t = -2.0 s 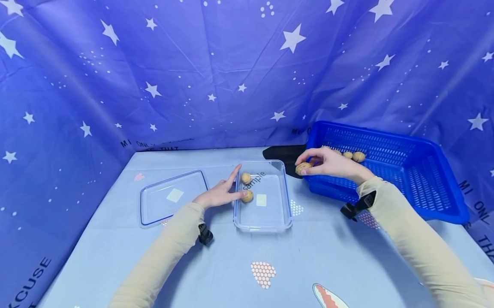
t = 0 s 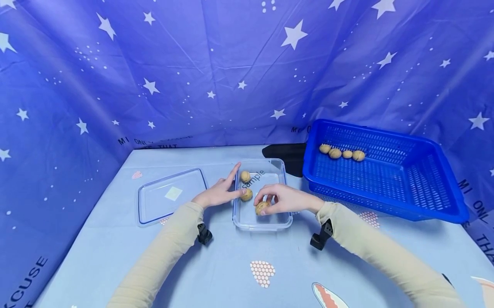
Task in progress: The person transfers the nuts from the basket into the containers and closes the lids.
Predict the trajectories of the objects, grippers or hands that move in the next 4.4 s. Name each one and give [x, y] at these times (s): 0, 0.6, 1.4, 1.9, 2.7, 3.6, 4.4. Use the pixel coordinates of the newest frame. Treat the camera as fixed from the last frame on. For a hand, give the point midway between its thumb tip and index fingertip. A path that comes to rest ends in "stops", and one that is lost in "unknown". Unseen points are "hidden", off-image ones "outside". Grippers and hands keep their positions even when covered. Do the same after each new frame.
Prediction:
dark oval walnut: [262, 208] [258, 217] stops
right hand: [262, 210] [271, 201] [303, 180] [325, 164] [348, 142] [357, 146] [363, 152]

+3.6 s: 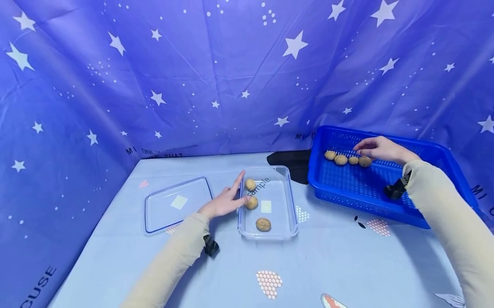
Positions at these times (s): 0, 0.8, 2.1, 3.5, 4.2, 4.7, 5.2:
round walnut: [365, 161] [366, 161] [364, 167] [353, 154] [338, 160] [325, 168] [310, 178]
right hand: [362, 151] [369, 157] [368, 165] [355, 150] [340, 158] [326, 166] [309, 176]

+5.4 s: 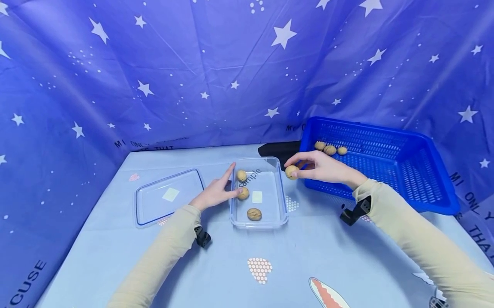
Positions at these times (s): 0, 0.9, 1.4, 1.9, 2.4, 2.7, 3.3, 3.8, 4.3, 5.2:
round walnut: [292, 172] [267, 194] [271, 210] stops
right hand: [293, 171] [268, 193] [268, 197] [278, 187] [289, 175] [297, 167] [314, 148] [326, 135] [332, 132] [340, 140]

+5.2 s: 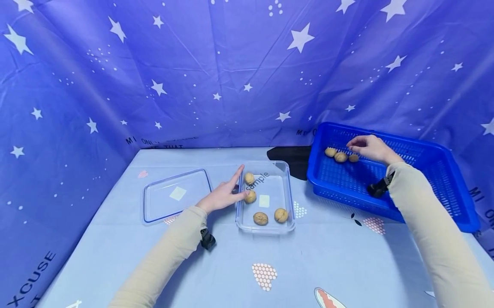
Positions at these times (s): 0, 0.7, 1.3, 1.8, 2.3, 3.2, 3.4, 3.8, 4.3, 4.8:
small pale walnut: [354, 157] [353, 158] [353, 159] [352, 163] [350, 160] [347, 151] [346, 153] [340, 156] [329, 161] [316, 170]
right hand: [353, 147] [356, 153] [359, 157] [358, 162] [355, 159] [352, 150] [351, 151] [346, 155] [335, 160] [320, 170]

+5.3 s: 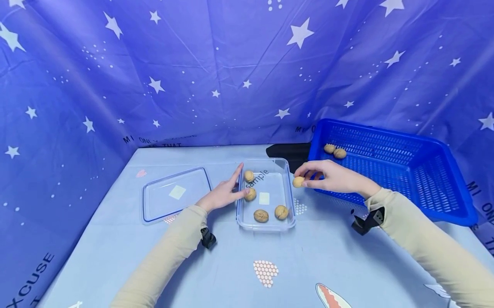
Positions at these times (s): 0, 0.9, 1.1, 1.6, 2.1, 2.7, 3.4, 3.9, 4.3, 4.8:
small pale walnut: [299, 181] [276, 204] [248, 202] stops
right hand: [303, 180] [281, 198] [281, 196] [293, 183] [309, 168] [328, 155] [340, 147] [346, 148] stops

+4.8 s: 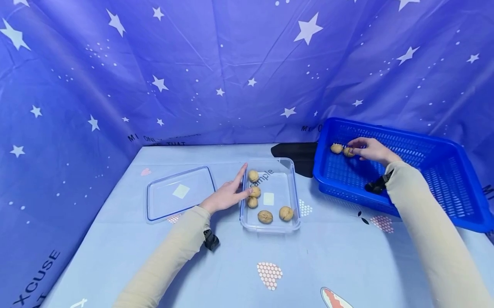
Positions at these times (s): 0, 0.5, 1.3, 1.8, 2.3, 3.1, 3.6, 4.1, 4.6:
large walnut: [349, 151] [350, 155] [344, 149] [343, 144] [340, 143] [319, 156] [307, 167] [296, 180] [285, 196]
right hand: [354, 148] [353, 155] [347, 148] [347, 141] [345, 140] [323, 155] [311, 166] [299, 179] [287, 195]

